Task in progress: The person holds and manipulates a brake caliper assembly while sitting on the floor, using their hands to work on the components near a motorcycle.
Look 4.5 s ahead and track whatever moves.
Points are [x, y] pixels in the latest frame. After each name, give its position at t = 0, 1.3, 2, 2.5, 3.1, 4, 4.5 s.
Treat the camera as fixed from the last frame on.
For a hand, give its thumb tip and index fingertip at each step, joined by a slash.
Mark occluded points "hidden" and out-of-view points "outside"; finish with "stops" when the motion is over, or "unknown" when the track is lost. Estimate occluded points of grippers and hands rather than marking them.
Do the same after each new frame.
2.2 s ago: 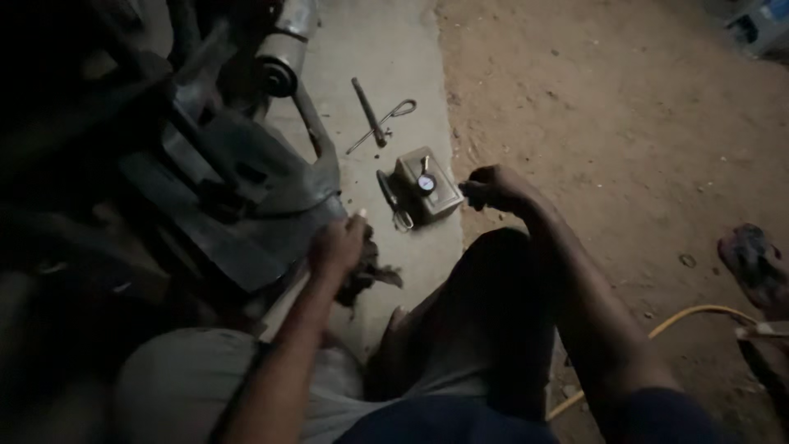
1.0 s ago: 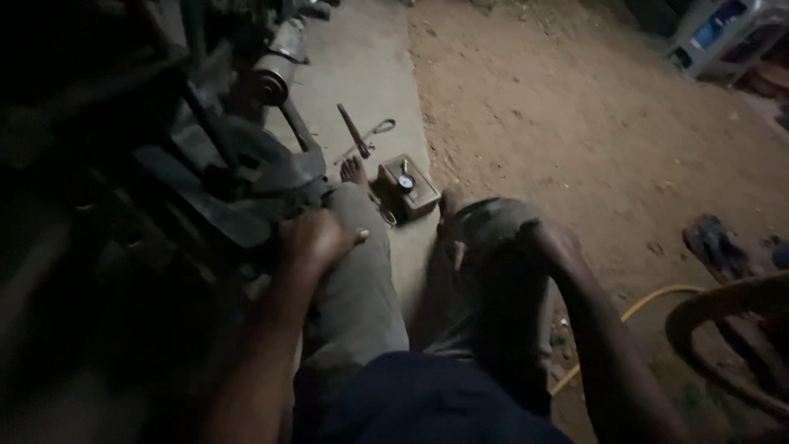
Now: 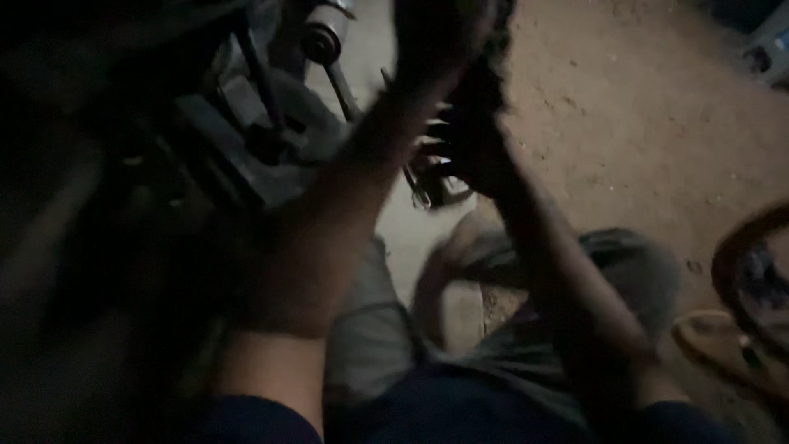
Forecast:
dark dirty rag: [488, 68] [404, 196] [383, 212] [383, 212] [383, 212] [383, 212] hidden
right hand: [456, 120]/[431, 116] [404, 181]/[406, 181] [349, 181]/[333, 155] [357, 177]/[350, 175] [347, 184]/[340, 178] [346, 186]/[339, 168] [355, 191]/[332, 154]

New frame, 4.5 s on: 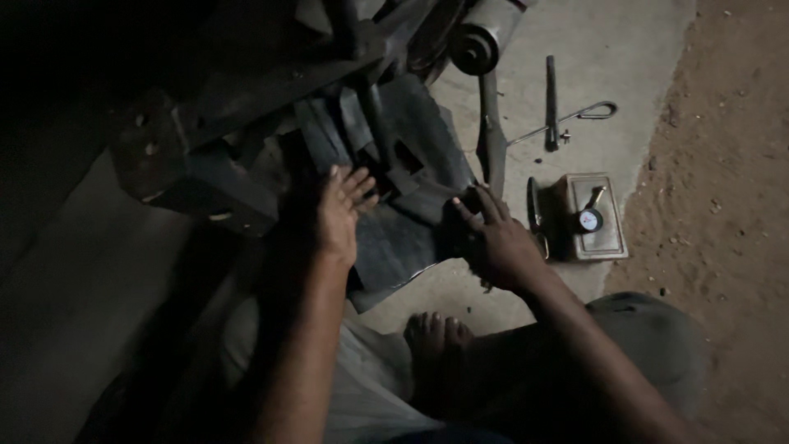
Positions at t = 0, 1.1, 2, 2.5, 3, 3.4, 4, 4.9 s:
dark dirty rag: hidden [501, 257] [500, 250] [505, 226] [481, 249] [512, 243] [498, 221] hidden
left hand: [336, 175]/[349, 165] [470, 263]/[467, 214] [434, 193]/[492, 193] [479, 226]/[530, 221] [472, 225]/[497, 228] [522, 209]/[550, 225] [514, 218]/[500, 193] [360, 221]/[337, 193]
right hand: [468, 251]/[455, 201] [514, 254]/[510, 238] [531, 251]/[534, 208] [540, 189]/[543, 173] [500, 253]/[516, 212] [522, 242]/[508, 224] [539, 239]/[513, 241] [514, 218]/[495, 215]

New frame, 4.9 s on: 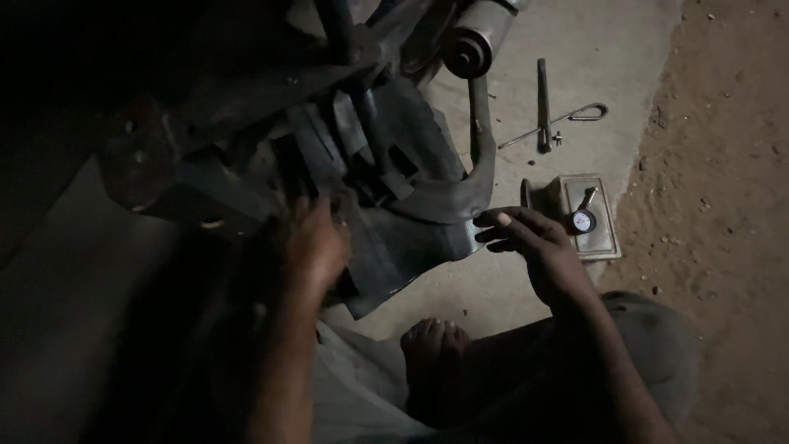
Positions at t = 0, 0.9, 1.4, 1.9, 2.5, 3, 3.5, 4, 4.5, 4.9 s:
dark dirty rag: hidden [495, 296] [479, 282] [495, 286] [495, 286] [495, 286] [495, 286] [494, 287] [499, 278] [496, 279]
left hand: [351, 225]/[329, 197] [379, 204]/[347, 174] [397, 212]/[345, 153] [393, 207]/[344, 156] [456, 257]/[434, 235] [472, 259]/[467, 207] [472, 271]/[462, 208] [471, 255]/[457, 197] [480, 258]/[474, 193] [483, 257]/[474, 198]
right hand: [503, 220]/[485, 217] [503, 249]/[499, 246] [551, 243]/[555, 250] [531, 258]/[529, 238] [522, 256]/[521, 238] [521, 251]/[514, 238] [517, 254]/[511, 231] [508, 269]/[507, 260] [468, 292]/[470, 286] [479, 289]/[483, 285]

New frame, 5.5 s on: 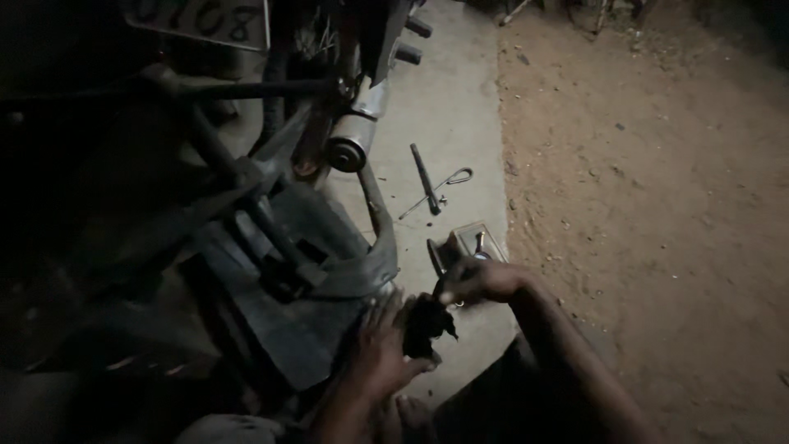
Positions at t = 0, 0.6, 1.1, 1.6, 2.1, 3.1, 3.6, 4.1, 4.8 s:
dark dirty rag: [425, 326] [409, 320] [402, 302] [401, 275] [408, 270] [394, 292] [390, 288] [377, 292] [376, 295]
left hand: [428, 362]/[414, 301] [386, 312]/[392, 308] [386, 313]/[399, 299] [390, 322]/[385, 285] [398, 322]/[373, 273] [407, 339]/[368, 283] [395, 309]/[378, 275] [388, 315]/[360, 286] [391, 316]/[384, 280]
right hand: [449, 301]/[448, 305] [424, 324]/[410, 319] [433, 277]/[411, 291] [405, 271]/[397, 259] [407, 258]/[408, 242] [385, 286]/[384, 257] [399, 250]/[394, 269] [400, 249]/[394, 271] [389, 262]/[391, 272]

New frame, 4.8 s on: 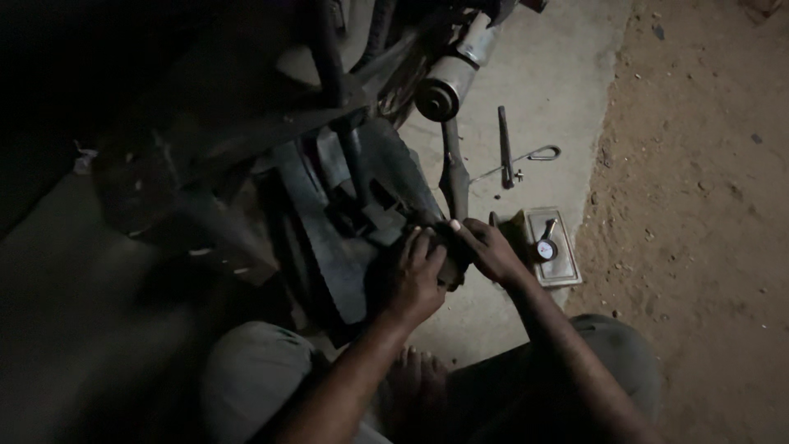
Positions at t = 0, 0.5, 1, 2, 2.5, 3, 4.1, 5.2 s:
dark dirty rag: [438, 253] [408, 329] [420, 255] [416, 261] [425, 256] [442, 254] [435, 262] [438, 267]
left hand: [441, 277]/[444, 240] [421, 308]/[407, 296] [433, 271]/[417, 220] [423, 269]/[422, 233] [458, 269]/[422, 222] [459, 292]/[433, 246] [370, 235]/[331, 190] [442, 274]/[447, 237]
right hand: [454, 224]/[452, 234] [451, 229]/[448, 234] [445, 229]/[444, 224] [435, 255]/[434, 225] [438, 275]/[436, 225] [454, 256]/[451, 225] [451, 258]/[447, 225] [445, 263]/[444, 218]

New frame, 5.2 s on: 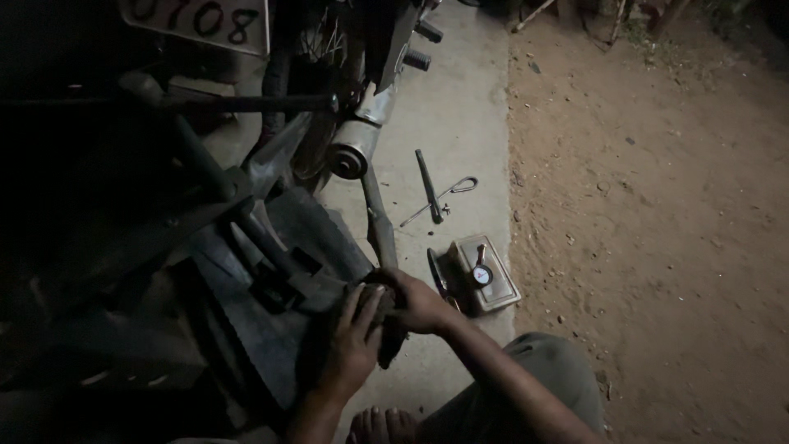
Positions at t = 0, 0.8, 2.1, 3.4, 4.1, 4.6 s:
dark dirty rag: [382, 318] [439, 366] [420, 379] stops
left hand: [382, 327]/[379, 290] [421, 385]/[417, 357] [296, 320]/[282, 319] [251, 247]/[199, 226] [270, 318]/[229, 294] [290, 311]/[243, 286]
right hand: [384, 314]/[375, 271] [378, 301]/[375, 284] [378, 308]/[368, 287] [363, 325]/[350, 290] [367, 312]/[351, 283] [382, 307]/[363, 273]

